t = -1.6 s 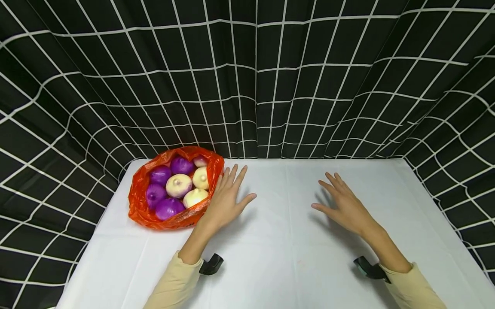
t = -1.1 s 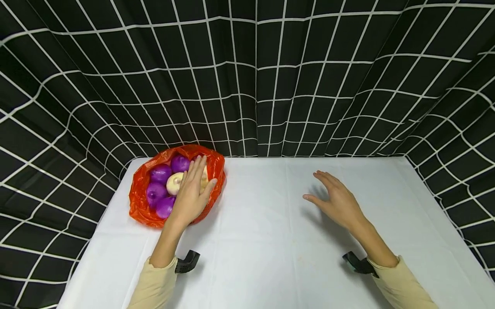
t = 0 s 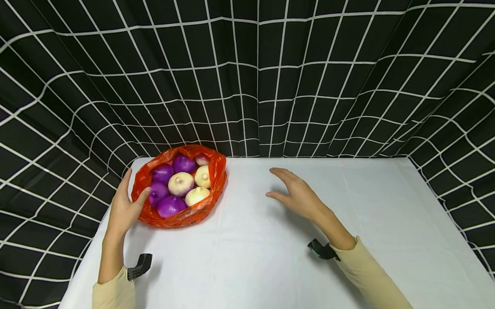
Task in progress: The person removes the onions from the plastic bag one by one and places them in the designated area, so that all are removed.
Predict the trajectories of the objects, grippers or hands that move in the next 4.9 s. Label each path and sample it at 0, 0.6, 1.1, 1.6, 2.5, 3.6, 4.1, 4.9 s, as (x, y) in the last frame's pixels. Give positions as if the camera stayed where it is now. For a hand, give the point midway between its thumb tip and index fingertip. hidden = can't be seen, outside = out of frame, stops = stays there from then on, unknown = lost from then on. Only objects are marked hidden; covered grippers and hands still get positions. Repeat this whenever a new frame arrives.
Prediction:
white onion: (197, 197) (197, 197) (197, 197) (196, 197) (195, 201) (190, 196) (199, 183) (239, 159)
left hand: (143, 177) (141, 187) (147, 188) stops
right hand: (273, 181) (237, 182) (205, 188) (203, 193) (200, 201) (194, 196) (203, 182) (244, 159)

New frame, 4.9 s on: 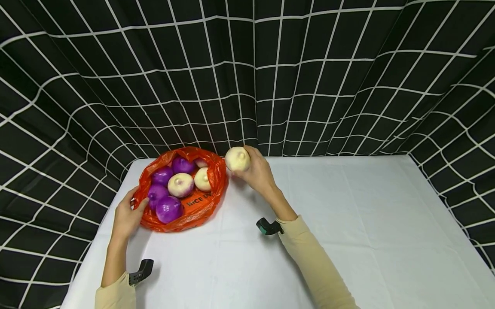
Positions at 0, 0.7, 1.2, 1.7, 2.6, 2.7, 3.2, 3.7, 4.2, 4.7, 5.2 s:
white onion: (237, 160) (252, 166) stops
right hand: (243, 159) (257, 165) (258, 165) (256, 160) (209, 179) (203, 185) (189, 202) (176, 207) stops

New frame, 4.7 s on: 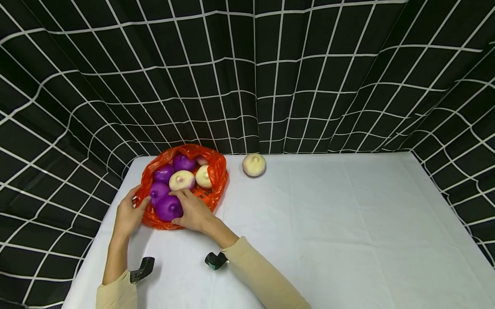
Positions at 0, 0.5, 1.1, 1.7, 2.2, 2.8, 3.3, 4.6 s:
purple onion: (169, 208) (169, 207) (170, 202) (180, 189) (205, 169) (239, 159) (269, 157) (282, 163)
right hand: (175, 207) (174, 207) (174, 201) (182, 187) (209, 169) (244, 158) (272, 156) (289, 158)

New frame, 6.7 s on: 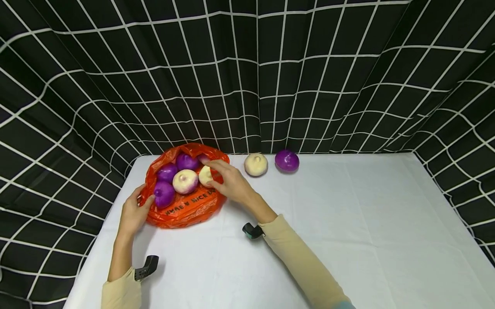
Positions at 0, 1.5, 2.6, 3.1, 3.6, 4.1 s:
white onion: (207, 176) (207, 177) (201, 178) (204, 176) (215, 171) (231, 165)
right hand: (211, 172) (211, 176) (201, 183) (204, 182) (214, 174) (232, 164)

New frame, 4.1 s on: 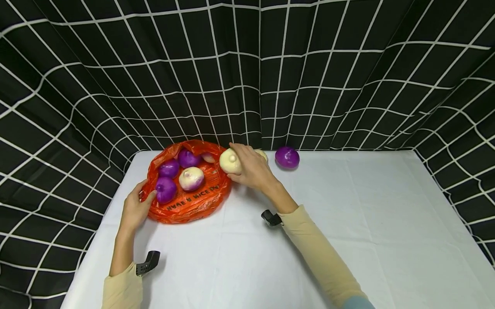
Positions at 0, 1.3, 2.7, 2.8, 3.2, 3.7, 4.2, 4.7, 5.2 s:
white onion: (231, 161) (279, 152) (315, 159) stops
right hand: (233, 160) (279, 152) (319, 156) (320, 157) (323, 155) (324, 153) (305, 144) (269, 147) (229, 155)

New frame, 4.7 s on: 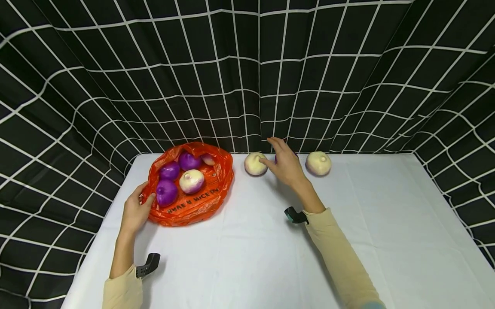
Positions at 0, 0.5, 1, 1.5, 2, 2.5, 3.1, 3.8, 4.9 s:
white onion with purple tinge: (192, 181) (192, 181) (192, 181) (189, 182) (188, 182) (189, 182) (193, 177) (204, 166) (251, 149)
right hand: (269, 149) (228, 158) (189, 181) (190, 183) (191, 182) (193, 182) (196, 179) (206, 168) (254, 150)

